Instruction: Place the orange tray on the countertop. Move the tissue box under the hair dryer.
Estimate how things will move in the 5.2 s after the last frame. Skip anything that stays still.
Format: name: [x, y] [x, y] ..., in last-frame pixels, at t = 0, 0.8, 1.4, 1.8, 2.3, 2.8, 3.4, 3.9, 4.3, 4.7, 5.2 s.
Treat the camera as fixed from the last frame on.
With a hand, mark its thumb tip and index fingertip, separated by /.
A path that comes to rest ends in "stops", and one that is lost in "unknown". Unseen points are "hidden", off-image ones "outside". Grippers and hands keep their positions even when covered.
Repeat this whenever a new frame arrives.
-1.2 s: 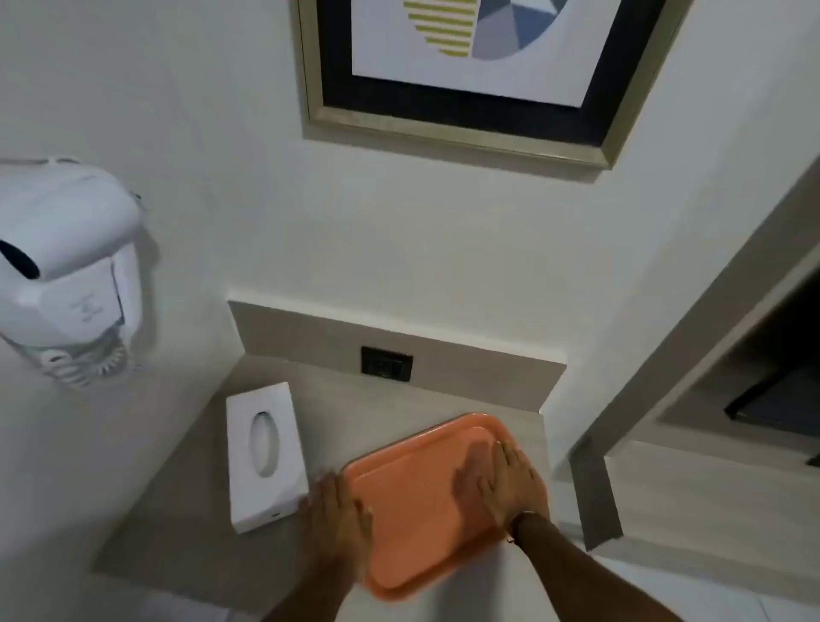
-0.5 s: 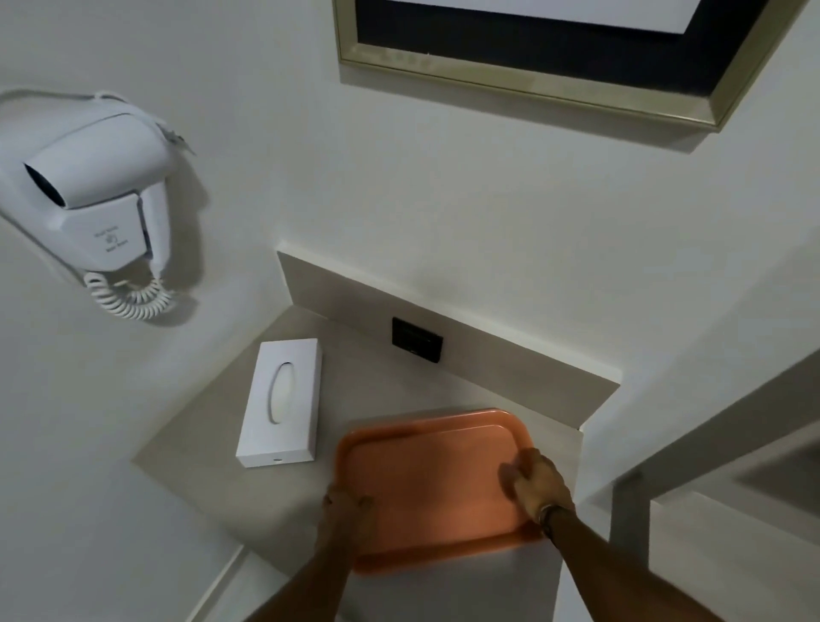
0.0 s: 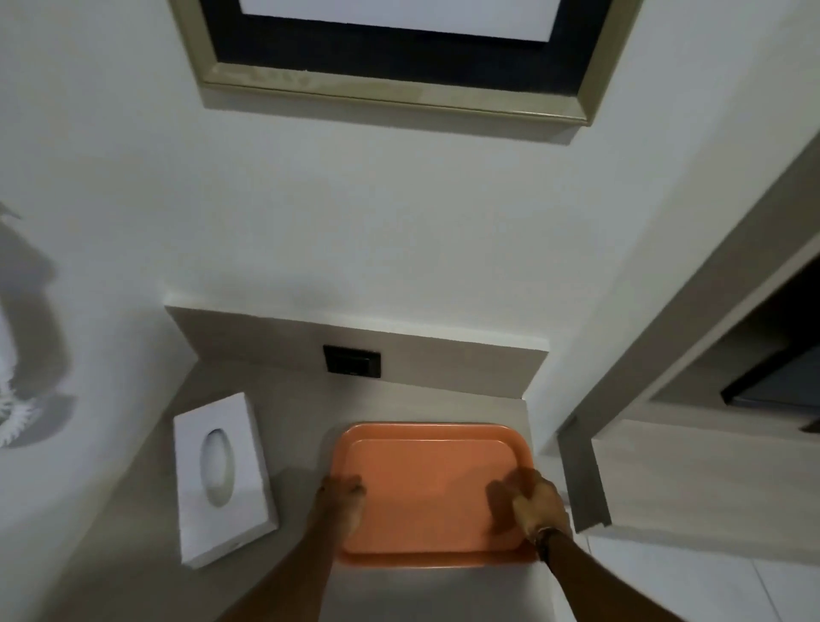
orange tray: [433, 494] [429, 496] [434, 500] [448, 467] [455, 441] stops
white tissue box: [222, 477] [222, 477] [222, 477] [222, 477] [222, 477] [222, 477] [222, 477] [216, 470] [197, 431] [195, 413] [185, 415]
left hand: [363, 483]/[347, 485] [364, 494]/[329, 460] outside/[374, 556] [416, 574]/[393, 515] [428, 536]/[404, 482] [377, 575]/[348, 515] [203, 568]/[157, 524] [207, 529]/[179, 495] [179, 486]/[162, 452] [170, 463]/[158, 428] [162, 480]/[151, 435]
right hand: [507, 488]/[519, 480] [497, 525]/[525, 501] outside/[460, 566] [458, 579]/[473, 524] [464, 546]/[480, 492] [436, 568]/[447, 505] [252, 549]/[269, 486] [219, 524]/[249, 478] [192, 482]/[226, 444] [187, 459]/[222, 430] [178, 488]/[216, 433]

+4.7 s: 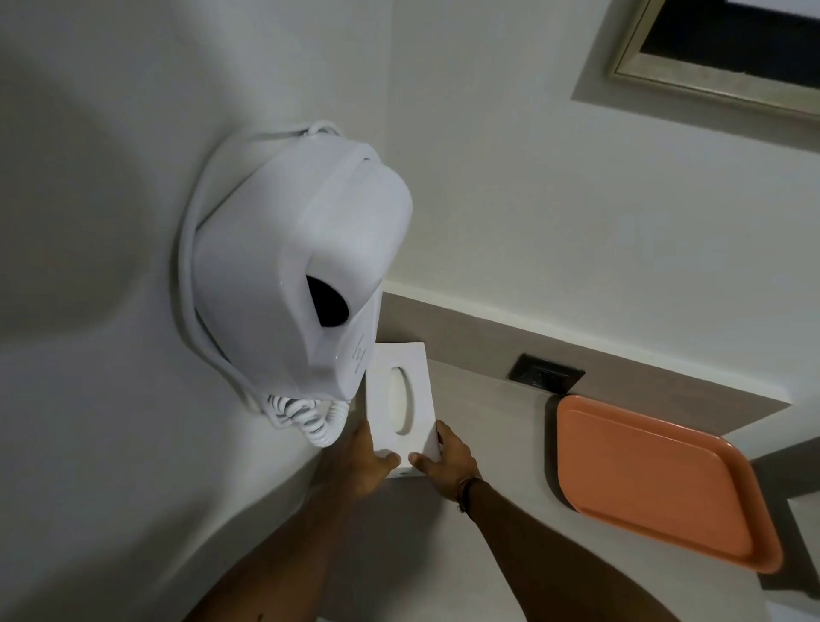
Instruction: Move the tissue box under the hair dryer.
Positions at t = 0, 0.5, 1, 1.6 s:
white tissue box: [400, 405] [399, 408] [397, 407] [383, 394]
left hand: [401, 458]/[374, 417] [399, 476]/[381, 427] [403, 516]/[391, 453] [369, 502]/[356, 431]
right hand: [407, 455]/[428, 428] [409, 486]/[435, 433] [427, 508]/[409, 452] [393, 504]/[374, 441]

